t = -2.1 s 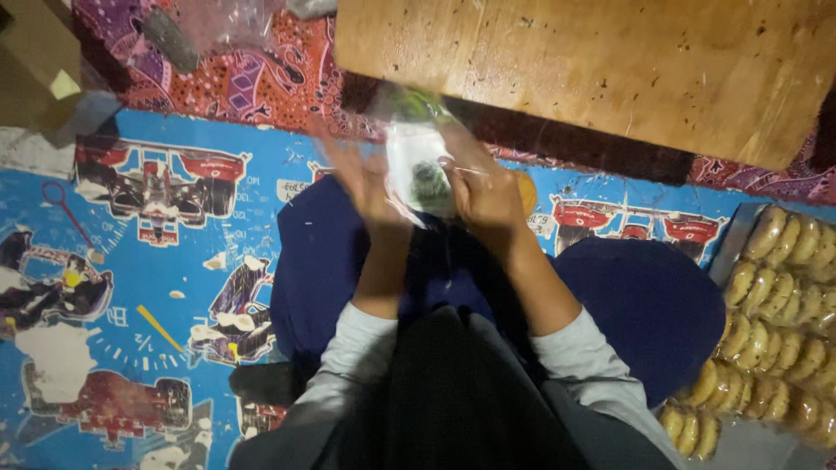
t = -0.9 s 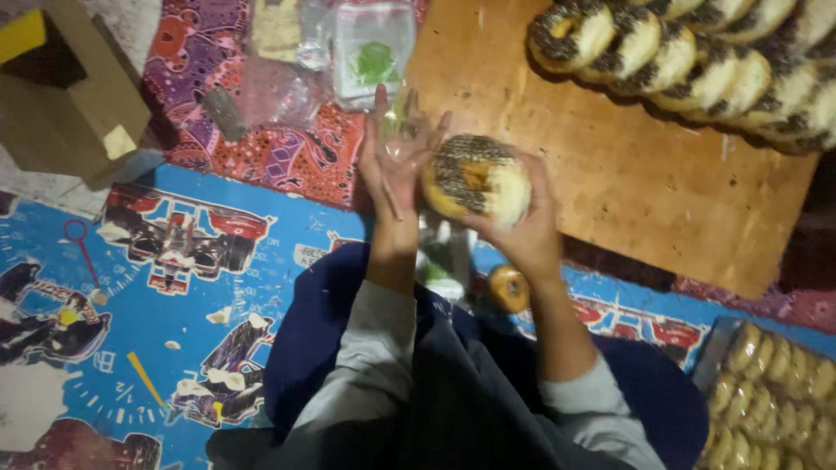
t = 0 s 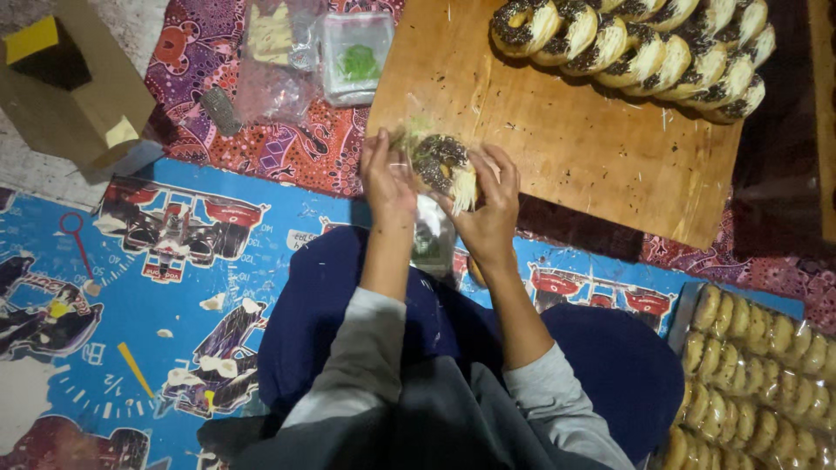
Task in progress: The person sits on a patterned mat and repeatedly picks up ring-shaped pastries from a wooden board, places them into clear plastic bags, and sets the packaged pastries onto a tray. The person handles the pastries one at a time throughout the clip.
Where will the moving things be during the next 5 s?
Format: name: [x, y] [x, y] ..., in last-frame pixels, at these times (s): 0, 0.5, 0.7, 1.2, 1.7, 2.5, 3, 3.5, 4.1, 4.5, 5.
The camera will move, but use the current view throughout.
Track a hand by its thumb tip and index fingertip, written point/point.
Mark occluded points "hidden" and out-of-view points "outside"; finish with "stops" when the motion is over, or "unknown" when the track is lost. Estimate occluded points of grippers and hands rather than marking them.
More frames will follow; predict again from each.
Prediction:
chocolate and cheese topped donut: [444, 170] [455, 155] [442, 168] [396, 229] [331, 324] [346, 302] [351, 314] [364, 291] [489, 265] [499, 273] [499, 273]
clear plastic bag with green logo: [428, 154] [449, 147] [438, 166] [395, 228] [331, 321] [344, 297] [352, 313] [364, 289] [487, 265] [499, 274] [499, 274]
clear plastic bag with green logo: hidden hidden hidden hidden [420, 245] [420, 245] [420, 245] [420, 245] [430, 240] [438, 249] [441, 247]
left hand: [377, 130]/[387, 124] [465, 204]/[431, 180] [462, 226]/[463, 217] [402, 254]/[395, 235] [311, 305]/[319, 300] [325, 318]/[323, 305] [314, 305]/[330, 307] [348, 313]/[347, 322] [429, 221]/[429, 205] [432, 250]/[417, 240] [429, 242]/[424, 240]
right hand: [433, 196]/[468, 150] [449, 184]/[484, 141] [437, 185]/[471, 142] [418, 248]/[418, 213] [340, 320]/[340, 314] [372, 332]/[370, 280] [379, 283]/[370, 271] [416, 282]/[415, 281] [503, 242]/[520, 229] [457, 227]/[451, 225] [451, 243]/[452, 233]

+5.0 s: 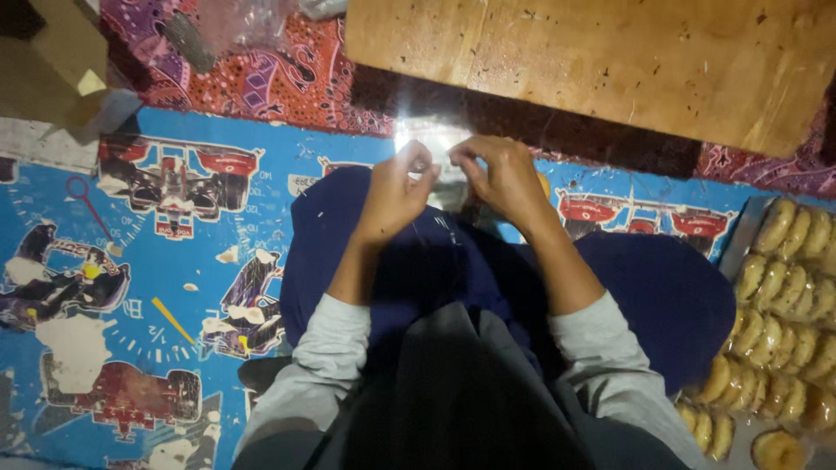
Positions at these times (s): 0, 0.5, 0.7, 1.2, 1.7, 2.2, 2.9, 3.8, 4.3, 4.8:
chocolate and cheese topped donut: hidden hidden hidden hidden outside [426, 75] [428, 76] [346, 267] [368, 259] [367, 247]
clear plastic bag with green logo: [441, 170] [441, 169] [455, 162] [455, 131] [368, 59] [372, 51] [418, 82] [339, 262] [360, 259] [360, 250]
left hand: [431, 166]/[425, 163] [431, 163]/[431, 156] [423, 154]/[426, 147] [436, 135]/[417, 90] [311, 33]/[344, 24] [315, 50]/[342, 10] [443, 140]/[421, 126] [320, 240]/[317, 228] [331, 242]/[335, 233] [332, 244]/[337, 233]
right hand: [454, 164]/[455, 152] [459, 173]/[457, 158] [488, 156]/[491, 130] [445, 162]/[447, 115] outside [425, 120]/[463, 30] [431, 123]/[462, 52] [343, 252]/[332, 241] [379, 200]/[373, 180] [371, 198]/[358, 149]

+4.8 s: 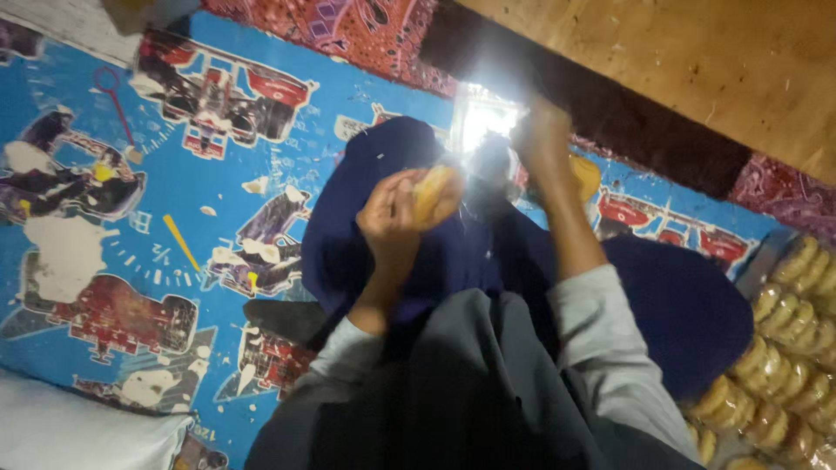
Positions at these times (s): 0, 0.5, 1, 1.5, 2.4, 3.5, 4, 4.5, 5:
chocolate and cheese topped donut: [577, 178] [577, 178] [577, 178] [577, 178] [585, 199] [618, 183] [825, 468] outside outside
chocolate and cheese topped donut: [435, 196] [425, 199] [419, 211] [449, 196] [604, 187] [580, 174] [835, 454] outside outside
golden donut in clear wrapper: hidden hidden hidden hidden [593, 208] [647, 194] outside outside outside
clear plastic bag with green logo: [577, 178] [577, 178] [577, 178] [577, 178] [583, 199] [617, 182] [823, 467] outside outside
clear plastic bag with green logo: [435, 196] [425, 199] [419, 211] [447, 195] [604, 187] [580, 174] [835, 454] outside outside
clear plastic bag with green logo: [497, 133] [497, 133] [497, 133] [497, 133] [497, 133] [497, 133] [497, 133] [531, 131] [519, 136]
left hand: [401, 184]/[408, 174] [378, 170]/[405, 161] [379, 213]/[379, 224] [413, 215]/[410, 228] [554, 166]/[541, 169] [567, 153]/[582, 151] [709, 329]/[707, 290] [543, 102]/[551, 77] [532, 117]/[530, 111]
right hand: [458, 144]/[464, 86] [451, 182]/[435, 169] [448, 192]/[451, 205] [506, 192]/[512, 182] [606, 176]/[609, 172] [658, 199]/[676, 179] [769, 457]/[780, 433] outside outside/[714, 454]

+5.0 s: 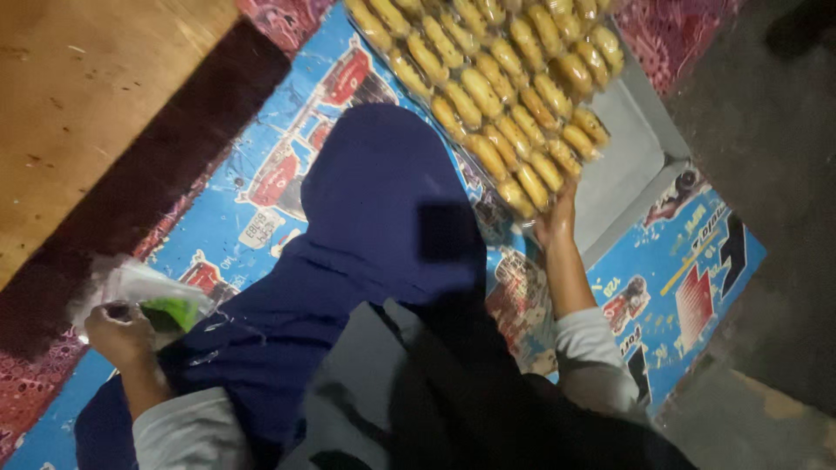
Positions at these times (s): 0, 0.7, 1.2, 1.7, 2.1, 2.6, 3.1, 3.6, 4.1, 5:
clear plastic bag with green logo: [150, 303] [213, 275] [233, 233] [245, 247] [228, 251] [170, 214] outside outside outside outside
left hand: [126, 292]/[116, 297] [230, 277]/[215, 269] [227, 273]/[197, 272] [177, 241]/[188, 227] [141, 241]/[164, 221] [100, 211]/[134, 181] outside outside outside outside
right hand: [580, 173]/[552, 158] [227, 253]/[211, 243] [221, 265]/[195, 230] [508, 110]/[519, 104] [584, 56]/[600, 45] [449, 103]/[453, 64] outside outside outside outside

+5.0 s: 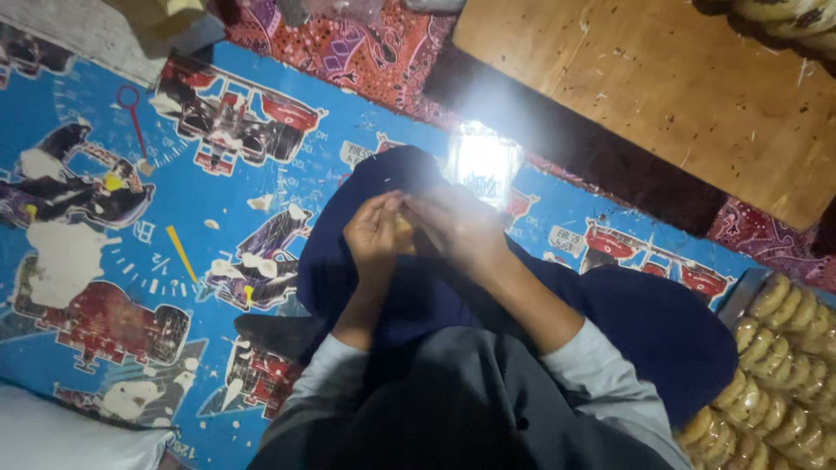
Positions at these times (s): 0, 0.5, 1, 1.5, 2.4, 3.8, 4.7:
chocolate and cheese topped donut: [404, 231] [430, 195] [422, 182] [559, 223] outside outside hidden
clear plastic bag with green logo: [404, 228] [431, 189] [432, 179] [591, 229] outside outside hidden
clear plastic bag with green logo: [483, 163] [483, 163] [483, 163] [483, 163] [495, 156] [654, 229] [657, 185]
left hand: [391, 207]/[398, 202] [407, 211]/[404, 197] [385, 204]/[389, 212] [496, 229]/[487, 237] [512, 154]/[511, 151] [651, 211]/[661, 181] [669, 160]/[674, 153]
right hand: [415, 222]/[408, 204] [446, 220]/[442, 178] [471, 188]/[465, 199] [545, 240]/[555, 218] outside [716, 221]/[712, 212] [760, 218]/[801, 186]

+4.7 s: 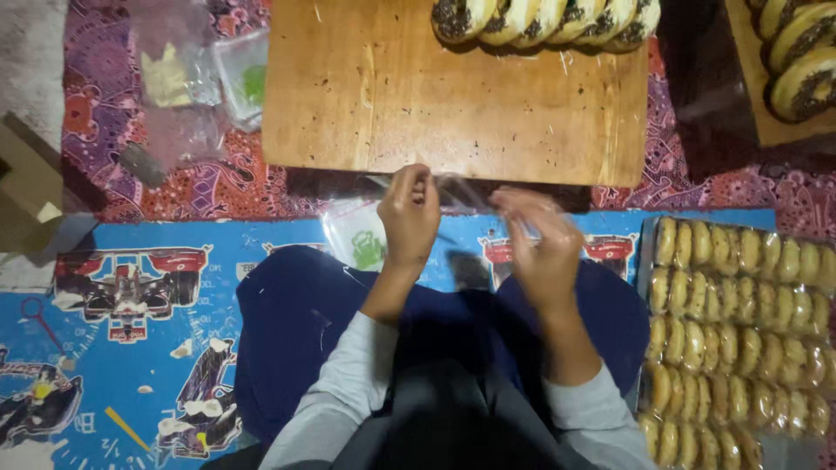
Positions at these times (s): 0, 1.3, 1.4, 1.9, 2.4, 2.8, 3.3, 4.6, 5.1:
chocolate and cheese topped donut: [462, 16] [385, 119] [385, 132] [374, 143] [320, 223] [300, 295] [282, 357] [315, 331] [311, 315]
clear plastic bag with green logo: [451, 196] [360, 106] [356, 112] [361, 128] [319, 220] [301, 292] [291, 350] [319, 330] [312, 314]
left hand: [437, 178]/[436, 172] [324, 114]/[338, 81] [321, 116]/[333, 80] [369, 146]/[395, 119] [385, 244]/[382, 233] [308, 299]/[306, 288] [286, 321]/[287, 310] [268, 327]/[293, 309] [288, 332]/[297, 339]
right hand: [498, 196]/[503, 164] [405, 165]/[426, 106] [402, 169]/[424, 111] [389, 174]/[406, 125] [374, 217]/[363, 182] [339, 286]/[331, 258] [294, 336]/[272, 325] [344, 300]/[337, 292] [348, 293]/[360, 299]

